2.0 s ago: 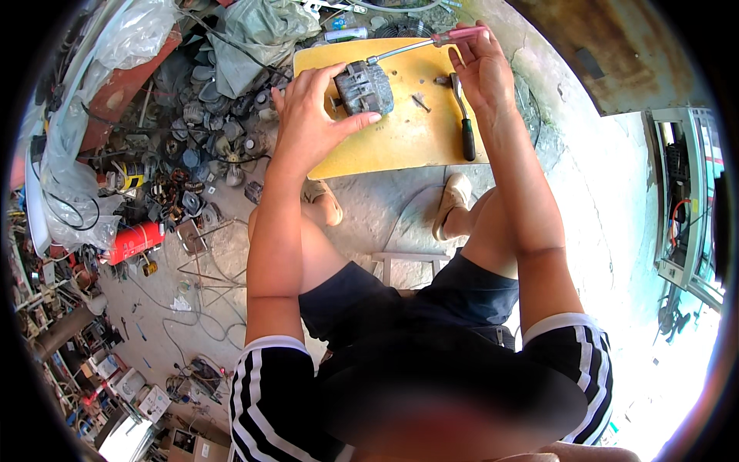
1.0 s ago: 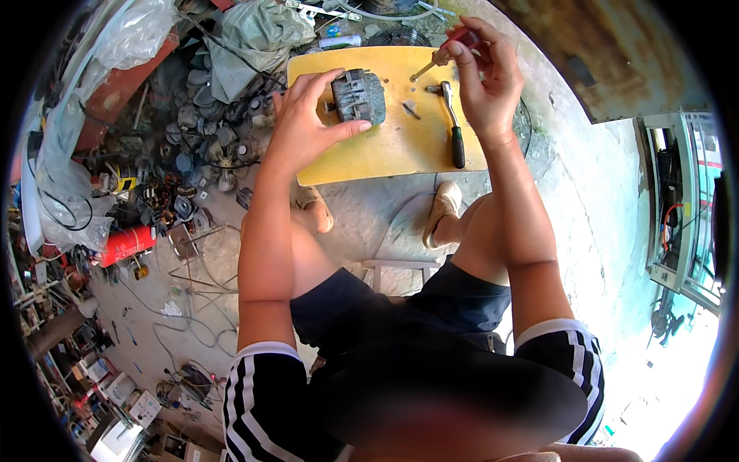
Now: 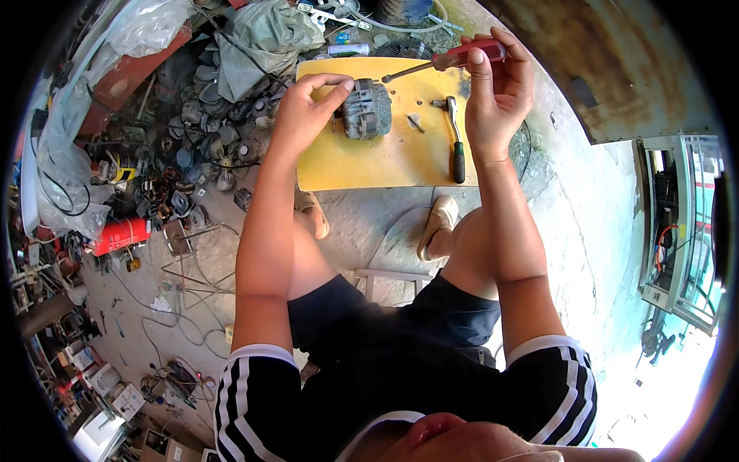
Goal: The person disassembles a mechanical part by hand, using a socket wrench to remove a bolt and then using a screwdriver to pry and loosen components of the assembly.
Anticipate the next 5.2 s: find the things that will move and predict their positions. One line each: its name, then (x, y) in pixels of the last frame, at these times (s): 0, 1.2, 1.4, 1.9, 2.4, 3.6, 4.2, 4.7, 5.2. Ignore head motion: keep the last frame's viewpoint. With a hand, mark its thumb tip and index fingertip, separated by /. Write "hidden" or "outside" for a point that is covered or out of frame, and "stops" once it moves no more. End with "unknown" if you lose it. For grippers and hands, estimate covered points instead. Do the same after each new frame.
gray metal alternator: (365, 110) (366, 109) (366, 109) (365, 108) (356, 116) (346, 97) stops
red-handled socket screwdriver: (442, 61) (492, 52) (494, 55) (469, 53) (451, 55) (418, 62) (411, 62) stops
long metal bolt: hidden (421, 106) (391, 143) stops
left hand: (350, 86)/(347, 85) (410, 100)/(406, 81) (362, 71)/(344, 47) (371, 138)/(358, 75) (365, 126)/(343, 82) (351, 128)/(327, 71) stops
right hand: (474, 50)/(493, 31) (536, 46)/(548, 31) (537, 47)/(548, 33) (518, 40)/(524, 25) (502, 41)/(508, 28) (472, 54)/(465, 56) (463, 47)/(455, 55) (468, 57)/(461, 50) (471, 59)/(463, 54)

